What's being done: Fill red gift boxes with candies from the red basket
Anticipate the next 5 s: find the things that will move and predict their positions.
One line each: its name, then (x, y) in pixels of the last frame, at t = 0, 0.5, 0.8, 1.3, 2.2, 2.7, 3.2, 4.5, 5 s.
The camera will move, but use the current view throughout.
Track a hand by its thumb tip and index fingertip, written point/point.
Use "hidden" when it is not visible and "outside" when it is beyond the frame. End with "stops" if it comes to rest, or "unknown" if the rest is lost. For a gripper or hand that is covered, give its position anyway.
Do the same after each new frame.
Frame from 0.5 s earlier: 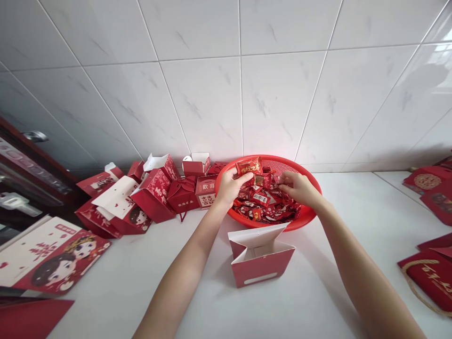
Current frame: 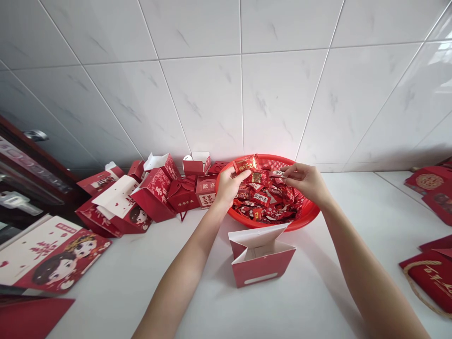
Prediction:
bunch of red and gold candy packets: (245, 165) (243, 163) (242, 163) (246, 166) (253, 171) (238, 160) stops
maroon and white nougat packet: (278, 174) (280, 169) (278, 170) (285, 165) (271, 172) (254, 158) (256, 159) stops
left hand: (254, 170)/(250, 168) (251, 169)/(247, 168) (251, 168)/(246, 168) (254, 170)/(251, 167) (264, 176)/(261, 168) (249, 166)/(244, 163) stops
right hand: (282, 179)/(286, 179) (284, 173)/(284, 176) (280, 171)/(283, 161) (285, 165)/(292, 168) (273, 169)/(276, 172) (276, 176)/(277, 180) (270, 223)/(260, 223) (268, 218)/(249, 211) (265, 220)/(255, 228)

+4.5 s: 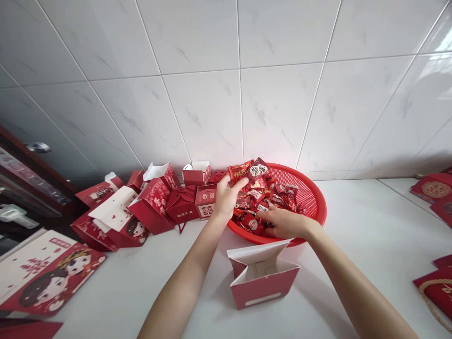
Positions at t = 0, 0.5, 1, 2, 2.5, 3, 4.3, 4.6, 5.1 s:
small orange-red candy: hidden hidden hidden hidden (257, 217) (267, 194) (274, 178) stops
right hand: (269, 230)/(250, 222) (267, 232)/(256, 241) (266, 233)/(253, 233) (262, 234)/(244, 228) (266, 212)/(255, 217) (264, 199)/(264, 190) (271, 184)/(276, 184) (271, 184)/(276, 186) (274, 180)/(275, 176)

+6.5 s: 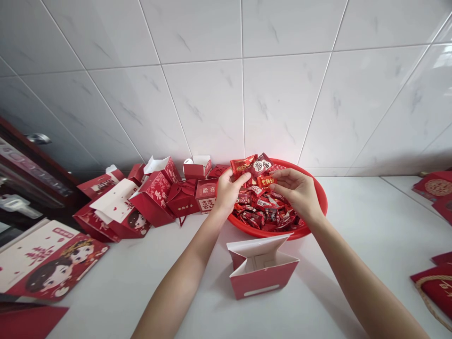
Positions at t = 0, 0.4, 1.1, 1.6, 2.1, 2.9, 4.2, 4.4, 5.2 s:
bunch of red and gold candy packets: (243, 166) (248, 164) (197, 144) (227, 152) (249, 163) (254, 167) (222, 153) (212, 149) (180, 141)
maroon and white nougat packet: (262, 165) (269, 167) (230, 141) (257, 155) (274, 165) (275, 168) (251, 153) (242, 149) (217, 138)
small orange-red candy: (266, 181) (271, 181) (282, 180) (278, 180) (275, 183) (279, 183) (314, 168) (304, 175) (277, 191)
left hand: (252, 172)/(248, 169) (254, 172)/(251, 167) (214, 154)/(209, 146) (241, 164)/(233, 155) (260, 177)/(255, 166) (261, 180)/(259, 167) (235, 165)/(227, 154) (227, 161)/(217, 151) (201, 152)/(191, 145)
right hand: (268, 186)/(273, 179) (269, 183)/(274, 178) (280, 181)/(281, 175) (276, 184)/(276, 177) (272, 184)/(274, 183) (273, 186)/(270, 183) (310, 166)/(316, 168) (300, 171)/(304, 174) (232, 206)/(238, 205)

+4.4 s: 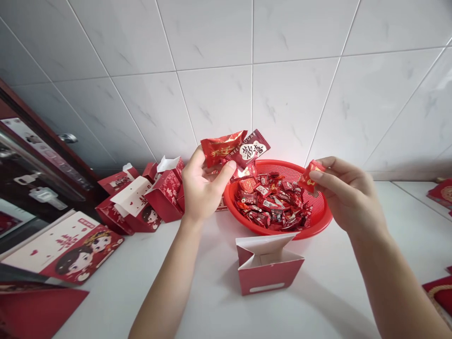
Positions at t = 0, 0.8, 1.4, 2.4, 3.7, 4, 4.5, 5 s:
bunch of red and gold candy packets: (223, 150) (196, 142) (196, 139) (223, 148) (238, 154) (241, 154) (242, 154) (244, 156)
maroon and white nougat packet: (251, 150) (229, 140) (229, 137) (252, 149) (264, 157) (266, 158) (268, 158) (270, 159)
small orange-red candy: (311, 176) (284, 191) (268, 199) (283, 205) (287, 206) (288, 206) (289, 207) (290, 210)
small orange-red candy: hidden (220, 185) (241, 191) (278, 183) (282, 179) (281, 181) stops
left hand: (237, 161)/(228, 152) (215, 152)/(206, 146) (216, 148)/(206, 142) (237, 159)/(229, 148) (249, 165)/(243, 153) (251, 166)/(244, 157) (252, 166)/(246, 156) (255, 168)/(249, 156)
right hand: (307, 172)/(311, 175) (238, 205)/(244, 205) (258, 186)/(262, 192) (279, 179)/(278, 187) (283, 178)/(277, 187) (282, 179)/(277, 190) stops

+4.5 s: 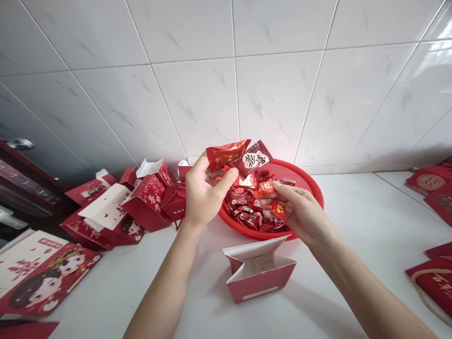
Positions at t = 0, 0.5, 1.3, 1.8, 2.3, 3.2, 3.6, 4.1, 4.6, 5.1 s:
open red gift box: (260, 273) (260, 273) (260, 273) (260, 273) (263, 281) (262, 286) (265, 288) (259, 288) (262, 290) (261, 293)
bunch of red and gold candy packets: (227, 154) (230, 156) (236, 160) (231, 179) (275, 241) (245, 220) (274, 244) (275, 281) (271, 288) (268, 272)
maroon and white nougat packet: (255, 158) (257, 159) (261, 164) (270, 203) (287, 275) (257, 250) (271, 272) hidden hidden hidden
small orange-red candy: (279, 209) (281, 212) (292, 206) hidden hidden hidden hidden hidden hidden hidden
left hand: (239, 168)/(232, 156) (242, 169)/(235, 156) (247, 173)/(240, 161) (237, 203)/(239, 178) (251, 241)/(278, 236) (226, 236)/(222, 238) (239, 254)/(254, 258) (242, 255)/(251, 267) (254, 258)/(249, 284) (254, 252)/(253, 260)
right hand: (271, 180)/(269, 191) (272, 179)/(269, 192) (291, 190)/(280, 182) (280, 234)/(301, 242) (275, 249)/(279, 253) (272, 249)/(272, 247) (278, 254)/(272, 249) (274, 253)/(260, 241) (275, 253)/(262, 240) (291, 246)/(259, 231)

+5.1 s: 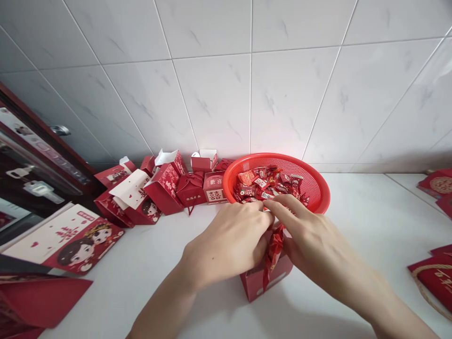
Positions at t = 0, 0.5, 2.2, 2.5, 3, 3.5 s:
open red gift box: (267, 268) (262, 264) (270, 262) (270, 261) (270, 258) (273, 258)
bunch of red and gold candy packets: (274, 250) (267, 285) (276, 243) (273, 246) (267, 251) (265, 254)
right hand: (296, 230)/(267, 216) (291, 253)/(278, 272) (283, 249)/(273, 254) unknown

